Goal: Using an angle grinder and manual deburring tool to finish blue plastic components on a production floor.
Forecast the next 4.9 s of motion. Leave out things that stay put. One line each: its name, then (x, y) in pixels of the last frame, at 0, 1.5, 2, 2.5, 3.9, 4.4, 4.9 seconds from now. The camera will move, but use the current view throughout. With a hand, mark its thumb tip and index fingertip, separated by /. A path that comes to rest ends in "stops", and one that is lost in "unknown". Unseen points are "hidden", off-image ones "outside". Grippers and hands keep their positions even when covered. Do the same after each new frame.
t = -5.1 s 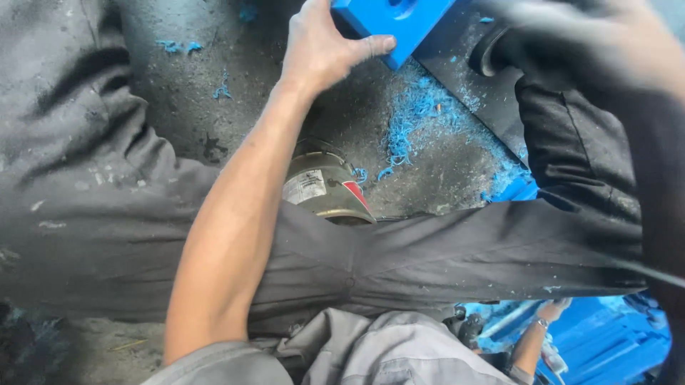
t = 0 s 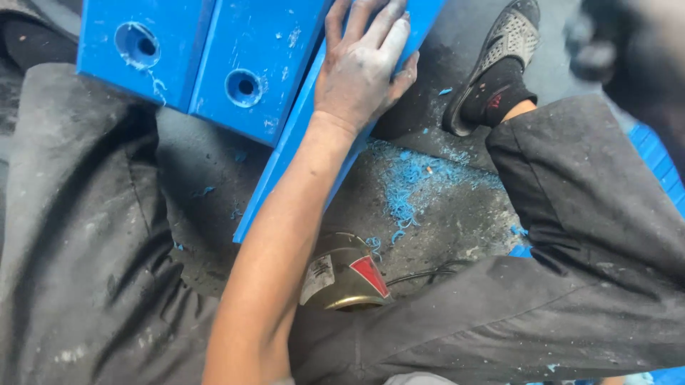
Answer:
manual deburring tool: (594, 43) hidden hidden hidden (362, 101) (314, 152) (382, 134)
blue plastic bar with holes: (337, 118) (465, 71) hidden hidden hidden hidden hidden
blue plastic bar with holes: hidden outside outside (457, 2) (316, 121) (324, 116) (331, 112)
left hand: (411, 54)/(405, 20) (469, 149)/(445, 126) (562, 26)/outside (357, 128)/(332, 99) (297, 95)/(291, 105) unknown

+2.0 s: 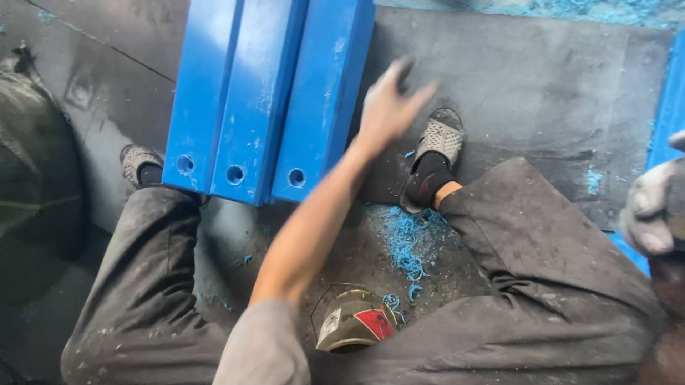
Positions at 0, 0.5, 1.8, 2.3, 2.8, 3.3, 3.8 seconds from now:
manual deburring tool: hidden hidden (288, 178) (265, 217) (299, 195) (338, 171) (376, 209)
blue plastic bar with holes: (324, 91) (289, 117) (273, 196) (286, 191) (297, 186) (283, 189) (287, 177)
left hand: (425, 83)/(405, 58) (315, 193)/(289, 178) (274, 182)/(281, 187) unknown

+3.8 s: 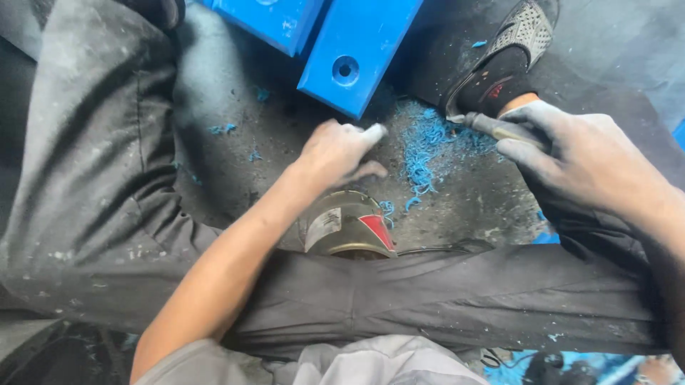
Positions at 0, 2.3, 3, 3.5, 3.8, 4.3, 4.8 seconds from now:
manual deburring tool: (505, 132) hidden hidden (641, 138) outside outside outside
blue plastic bar with holes: (362, 45) (322, 74) (324, 71) (359, 30) (373, 32) (384, 101) hidden
left hand: (383, 144)/(376, 115) (397, 57)/outside (399, 53)/outside (356, 108)/(355, 8) (365, 113)/(368, 36) (392, 151)/(409, 76) outside

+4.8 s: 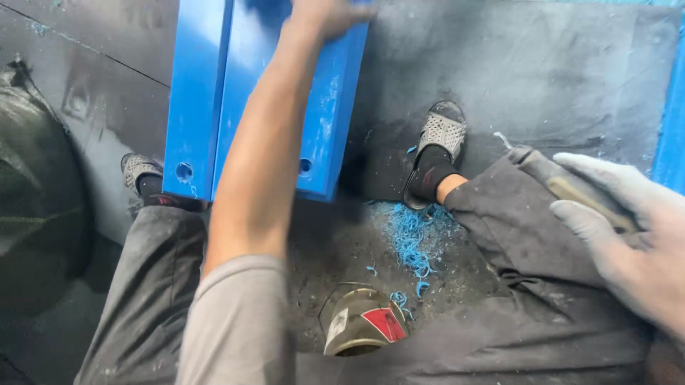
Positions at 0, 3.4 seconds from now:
manual deburring tool: (573, 190) (277, 213)
blue plastic bar with holes: (330, 96) (374, 154)
left hand: (370, 21)/(347, 12) (264, 197)/(270, 196)
right hand: (565, 198)/(577, 151) (269, 217)/(279, 213)

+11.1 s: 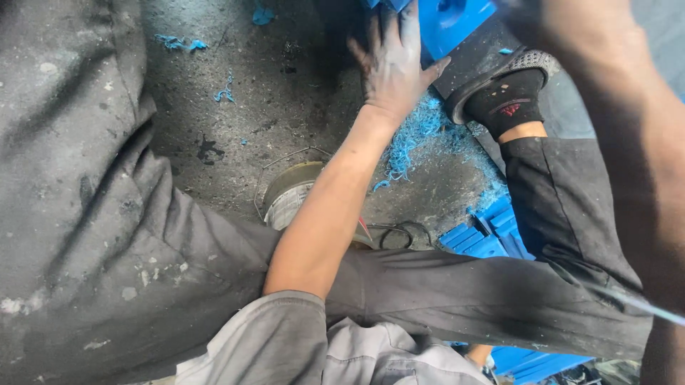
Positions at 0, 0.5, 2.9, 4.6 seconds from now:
manual deburring tool: (537, 66) (606, 75) hidden hidden
blue plastic bar with holes: (454, 21) (435, 27) (383, 47) (517, 65)
left hand: (445, 59)/outside (403, 99)/(366, 39) (480, 26)/outside (456, 138)/(476, 33)
right hand: (458, 31)/(470, 12) (600, 78)/(606, 58) outside unknown

